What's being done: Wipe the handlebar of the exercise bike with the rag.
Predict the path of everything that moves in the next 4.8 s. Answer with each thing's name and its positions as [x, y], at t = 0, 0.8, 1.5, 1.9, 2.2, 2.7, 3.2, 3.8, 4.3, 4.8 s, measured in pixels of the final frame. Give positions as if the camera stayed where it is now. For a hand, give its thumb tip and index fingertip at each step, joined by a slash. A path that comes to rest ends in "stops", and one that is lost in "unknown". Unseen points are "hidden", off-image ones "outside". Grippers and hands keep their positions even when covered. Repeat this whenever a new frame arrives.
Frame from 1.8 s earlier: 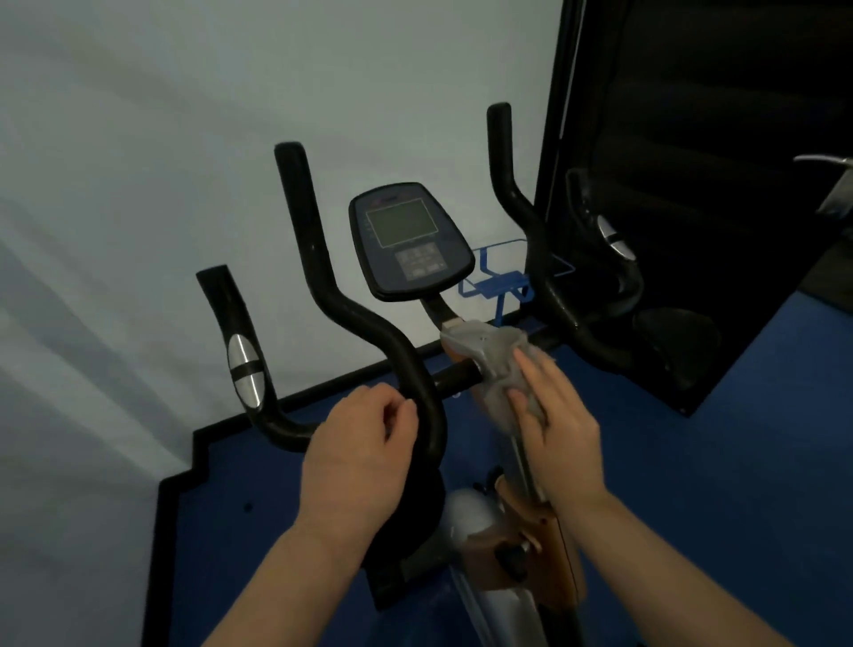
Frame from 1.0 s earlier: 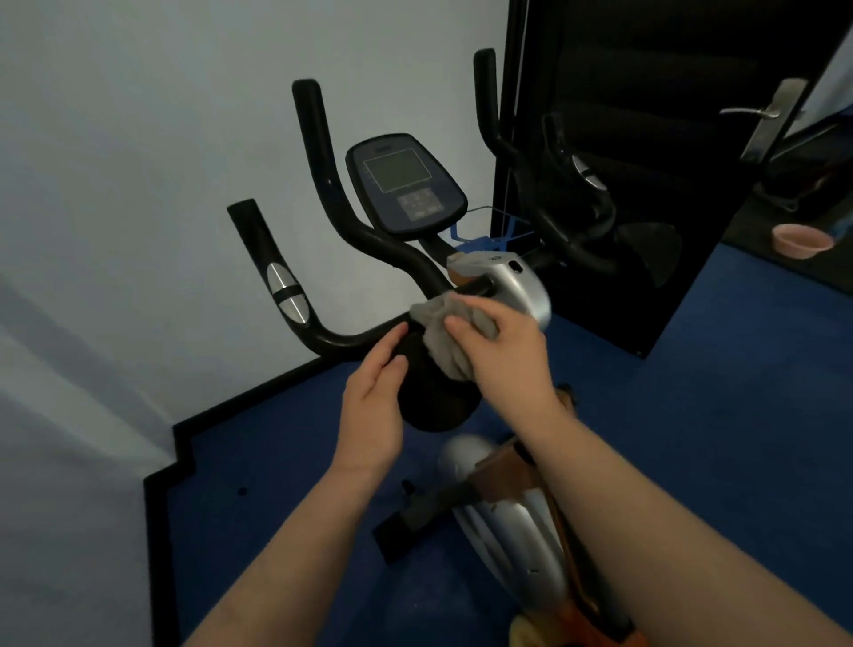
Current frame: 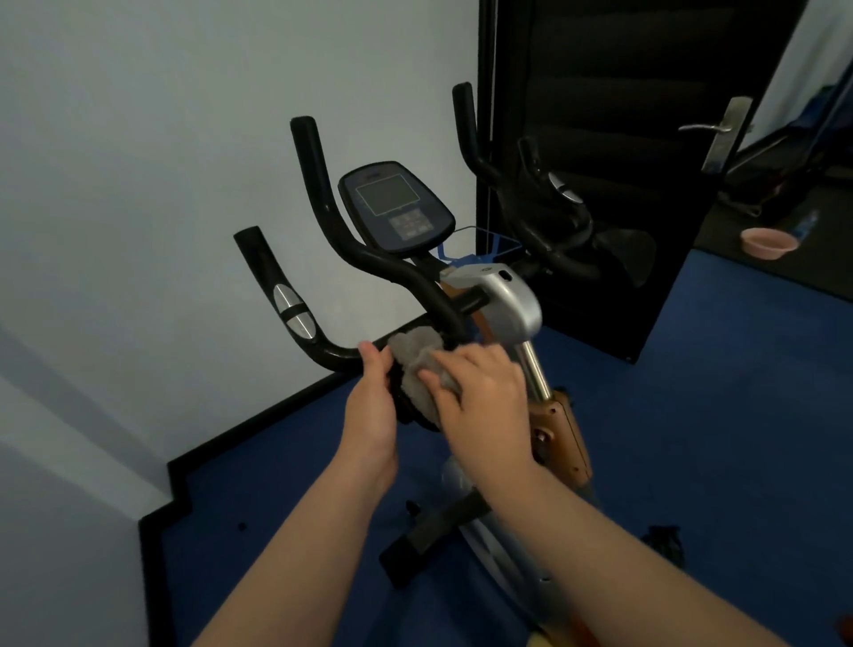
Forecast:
gray rag: [420, 367] [438, 407] [460, 340] [478, 314] [450, 304] [453, 310] [432, 292] [417, 279] [372, 260] [345, 238]
left hand: [369, 337]/[419, 333] [377, 335]/[417, 329] [420, 329]/[436, 324] [403, 330]/[415, 316] [389, 335]/[398, 309] [415, 335]/[422, 321] [412, 332]/[420, 327] [319, 277]/[333, 270] [316, 227]/[326, 211] [304, 127]/[305, 112]
right hand: [429, 374]/[436, 359] [442, 400]/[436, 389] [462, 331]/[468, 331] [481, 316]/[485, 311] [448, 302]/[447, 291] [449, 320]/[447, 295] [426, 289]/[425, 276] [410, 280]/[411, 262] [365, 255]/[365, 242] [336, 228]/[339, 218]

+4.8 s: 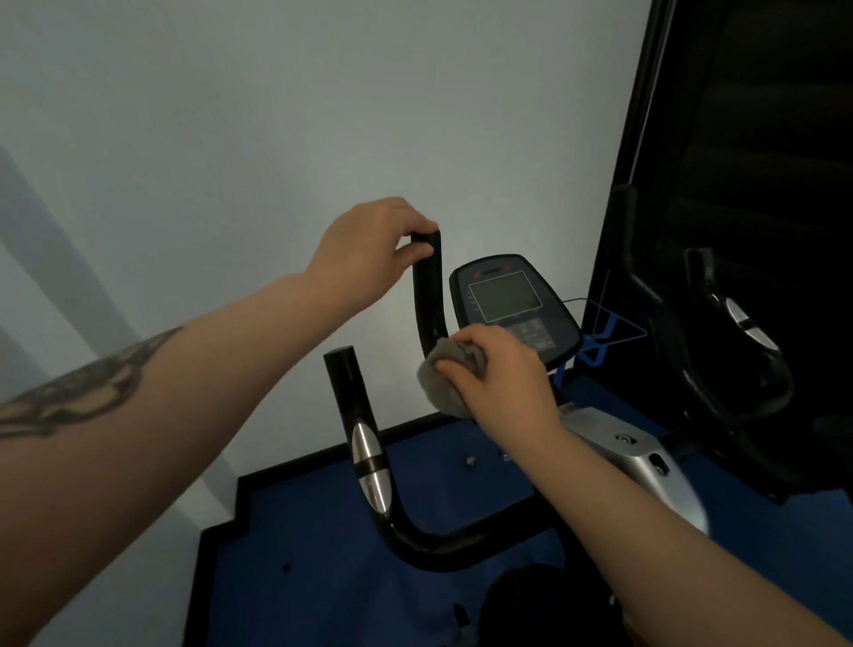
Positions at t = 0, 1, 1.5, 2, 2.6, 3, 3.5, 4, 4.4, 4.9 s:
gray rag: [449, 375] [452, 327] [429, 256] [444, 307] [443, 314] [450, 354] [445, 360] [487, 401] [507, 398] [544, 429]
left hand: [427, 241]/[431, 221] [423, 246]/[430, 225] [395, 246]/[422, 227] [413, 260]/[427, 225] [416, 263]/[423, 226] [398, 266]/[422, 224] [394, 344]/[442, 311] [456, 375]/[468, 343] [471, 388]/[485, 370] [478, 391]/[488, 374]
right hand: [440, 363]/[447, 347] [456, 314]/[455, 302] [427, 250]/[427, 210] [449, 304]/[435, 294] [441, 301]/[438, 301] [439, 348]/[451, 358] [431, 364]/[450, 354] [482, 408]/[481, 399] [500, 401]/[496, 412] [535, 431]/[539, 441]

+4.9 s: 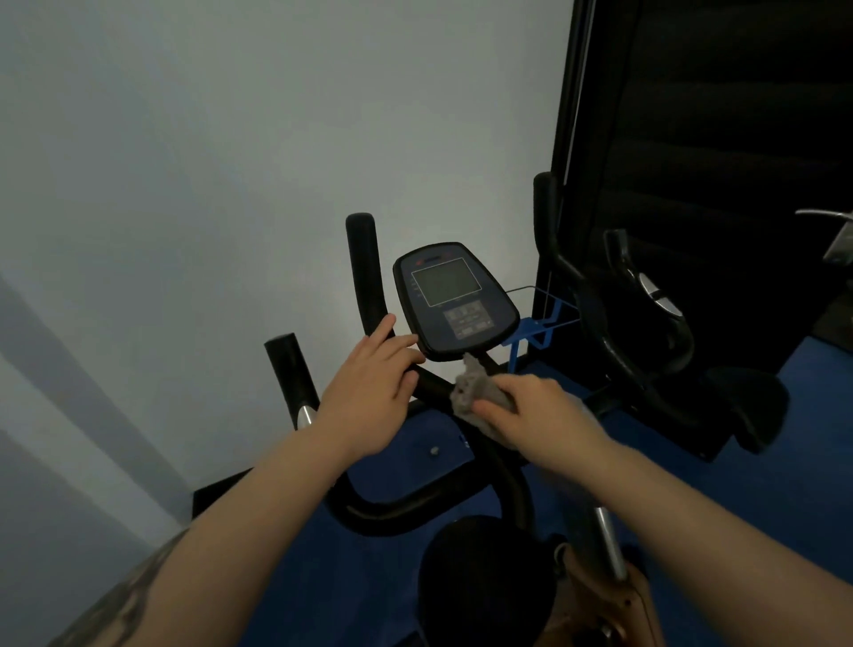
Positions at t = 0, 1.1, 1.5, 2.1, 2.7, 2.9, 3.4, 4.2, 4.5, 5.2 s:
gray rag: [477, 395] [491, 420] [507, 434] [514, 407] [507, 431] [531, 433] [536, 474] [460, 593] [466, 630] [543, 532]
left hand: [416, 366]/[427, 351] [441, 375]/[455, 374] [449, 382]/[452, 377] [459, 433]/[467, 407] [406, 482]/[438, 469] [410, 484]/[442, 475] [425, 538]/[452, 521] [414, 559]/[448, 534] [425, 572]/[442, 530] [456, 515]/[485, 495]
right hand: [469, 398]/[474, 407] [488, 436]/[488, 437] [504, 455]/[495, 436] [509, 419]/[500, 422] [507, 450]/[494, 431] [524, 442]/[518, 439] [536, 473]/[521, 482] [455, 620]/[458, 587] outside/[446, 628] [539, 548]/[533, 519]

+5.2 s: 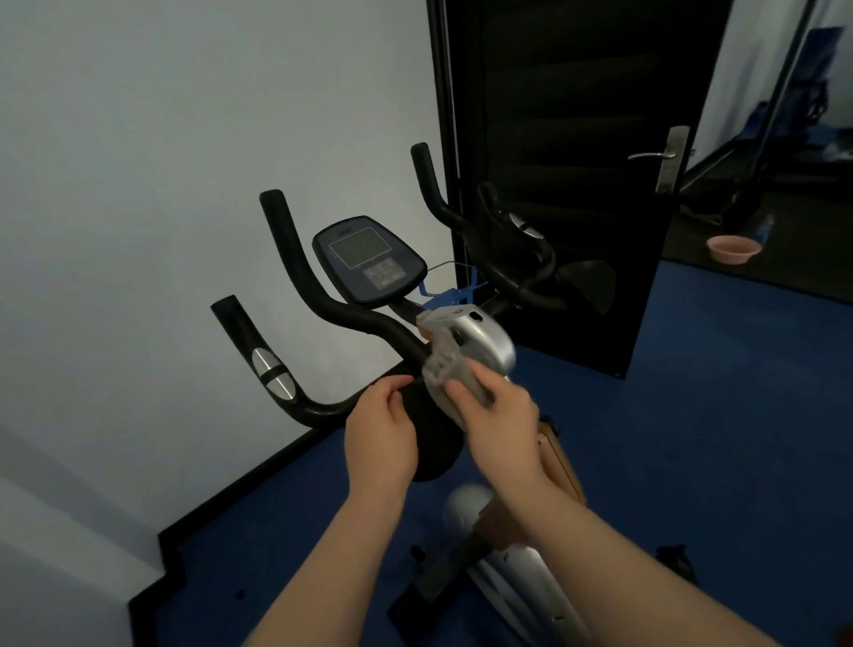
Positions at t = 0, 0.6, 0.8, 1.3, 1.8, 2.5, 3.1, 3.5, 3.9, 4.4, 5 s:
gray rag: [449, 372] [427, 312] [417, 341] [444, 369] [432, 346] [397, 327] [408, 330] [387, 316] [357, 310] [319, 293] [338, 301]
left hand: [391, 387]/[410, 370] [391, 379]/[415, 373] [383, 377]/[398, 375] [379, 383]/[395, 384] [376, 383]/[394, 385] [379, 383]/[397, 386] [391, 368]/[394, 376] [350, 357]/[357, 364] [237, 290]/[244, 287] [225, 291]/[235, 288] [236, 305]/[235, 285]
right hand: [448, 383]/[441, 366] [426, 315]/[425, 316] [420, 351]/[417, 338] [439, 388]/[451, 372] [424, 348]/[428, 337] [395, 332]/[388, 322] [406, 337]/[404, 329] [388, 325]/[383, 315] [358, 320]/[354, 305] [310, 291]/[324, 300] [334, 303]/[343, 307]

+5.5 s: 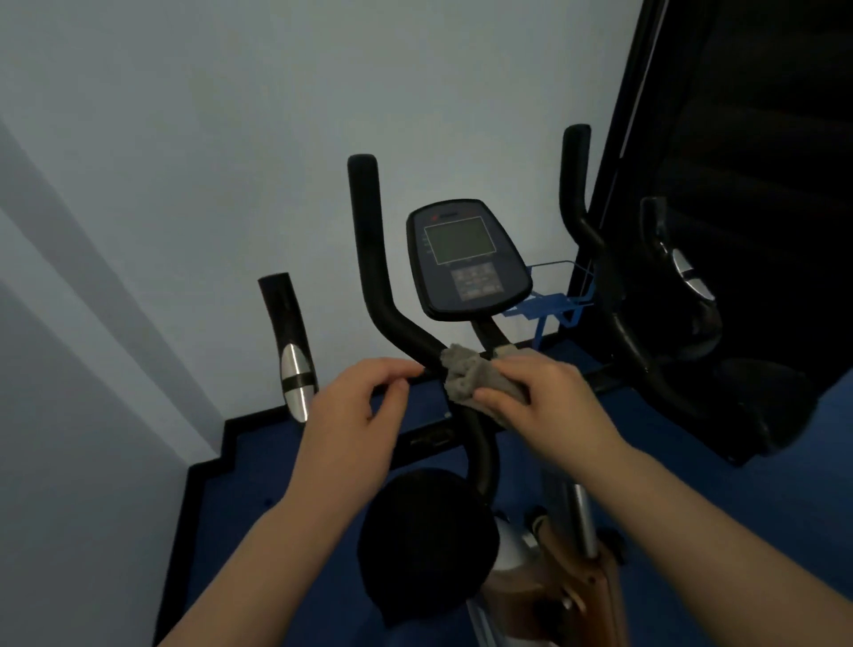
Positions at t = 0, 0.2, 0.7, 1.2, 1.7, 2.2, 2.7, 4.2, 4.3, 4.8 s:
gray rag: [475, 379] [486, 379] [506, 366] [487, 384] [465, 461] [469, 478] [458, 376] [324, 416] [330, 433] [364, 446]
left hand: [401, 378]/[424, 367] [413, 411]/[426, 396] [384, 419]/[398, 407] [363, 434]/[378, 411] [353, 443]/[368, 412] [352, 438]/[368, 413] [312, 444]/[334, 412] [270, 432]/[291, 381] [269, 426]/[288, 379] [303, 437]/[312, 396]
right hand: [475, 389]/[472, 381] [492, 388]/[487, 376] [511, 366]/[511, 350] [484, 380]/[479, 378] [466, 456]/[450, 445] [460, 479]/[452, 468] [459, 395]/[444, 357] [295, 398]/[336, 423] [306, 430]/[338, 439] [355, 452]/[371, 442]

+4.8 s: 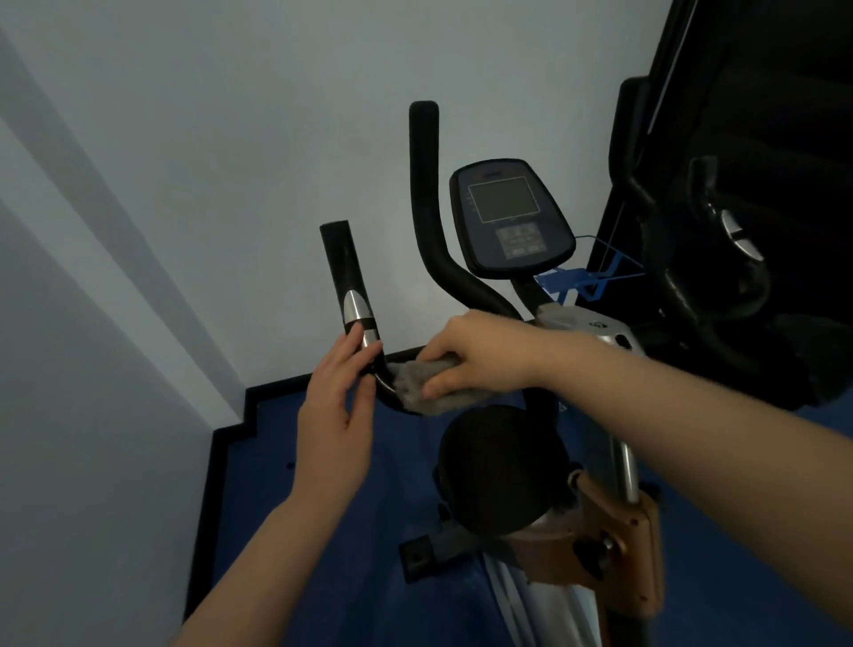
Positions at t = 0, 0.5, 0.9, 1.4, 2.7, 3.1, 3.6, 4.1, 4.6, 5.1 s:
gray rag: [428, 386] [440, 380] [424, 383] [464, 380] [478, 365] [437, 392] [383, 336] [368, 315] [369, 332] [335, 239]
left hand: [370, 376]/[379, 337] [368, 375]/[380, 337] [360, 382]/[372, 342] [342, 392]/[354, 338] [343, 396]/[362, 342] [340, 394]/[358, 342] [328, 340]/[334, 306] [320, 313]/[322, 265] [325, 322]/[336, 289] [306, 304]/[327, 285]
right hand: [422, 390]/[433, 384] [413, 378]/[443, 382] [384, 360]/[394, 388] [393, 393]/[412, 397] [431, 410]/[419, 363] [431, 404]/[411, 374] [370, 331]/[396, 319] [347, 309]/[377, 294] [349, 318]/[379, 308] [328, 249]/[351, 226]

